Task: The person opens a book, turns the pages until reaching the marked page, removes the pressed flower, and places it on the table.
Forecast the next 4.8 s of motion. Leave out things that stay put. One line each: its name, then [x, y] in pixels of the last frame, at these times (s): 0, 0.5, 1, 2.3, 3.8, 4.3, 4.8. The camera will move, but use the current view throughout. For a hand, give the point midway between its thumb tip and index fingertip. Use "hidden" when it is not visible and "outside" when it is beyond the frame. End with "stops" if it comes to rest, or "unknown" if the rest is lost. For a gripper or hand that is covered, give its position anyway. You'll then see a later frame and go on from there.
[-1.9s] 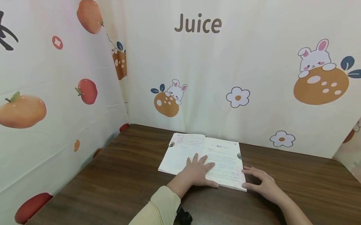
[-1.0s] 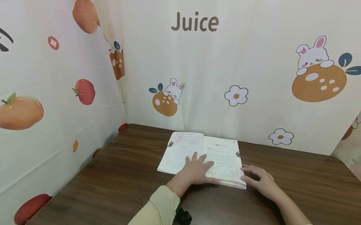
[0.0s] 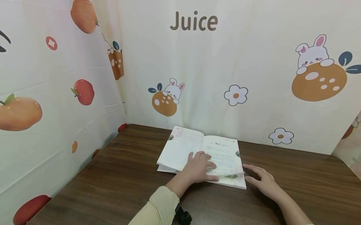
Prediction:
left hand: [218, 175] [222, 178] [224, 174] [192, 141] [173, 157] [202, 172] [218, 178]

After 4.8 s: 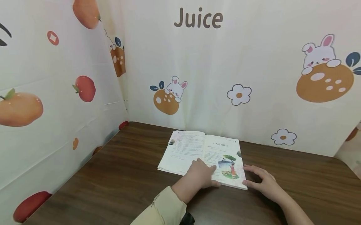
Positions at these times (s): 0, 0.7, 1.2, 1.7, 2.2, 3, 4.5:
left hand: [219, 178] [220, 178] [221, 178] [219, 178] [219, 177] [218, 175] [227, 157]

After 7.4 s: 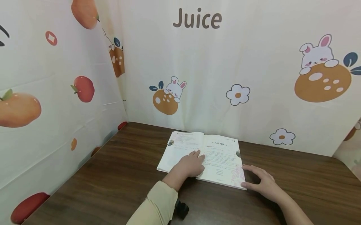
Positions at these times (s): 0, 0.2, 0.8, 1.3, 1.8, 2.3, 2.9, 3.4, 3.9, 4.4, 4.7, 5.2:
left hand: [204, 162] [211, 165] [214, 171] [214, 172] unknown

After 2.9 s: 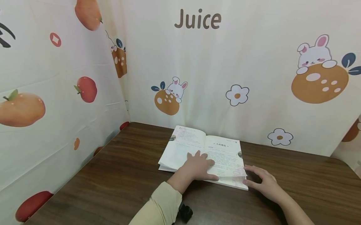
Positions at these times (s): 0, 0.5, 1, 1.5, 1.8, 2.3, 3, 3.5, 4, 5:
left hand: [218, 172] [218, 173] [217, 172] [220, 169] [221, 169] [220, 161] [200, 143] [183, 144] [167, 156] [193, 151]

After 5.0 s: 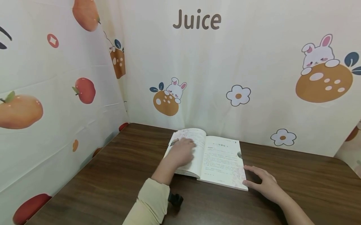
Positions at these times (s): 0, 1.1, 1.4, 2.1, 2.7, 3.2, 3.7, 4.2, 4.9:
left hand: [192, 152] [200, 166] [212, 170] [215, 175] stops

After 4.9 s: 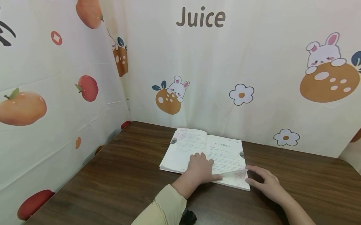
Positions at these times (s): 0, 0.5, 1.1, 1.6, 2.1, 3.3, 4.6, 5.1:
left hand: [217, 173] [218, 175] [218, 173] [217, 170] [215, 164] [169, 152] [187, 154] [202, 160]
right hand: [247, 174] [247, 175] [247, 174] [247, 175] [247, 175] [246, 175] [247, 175] [241, 165]

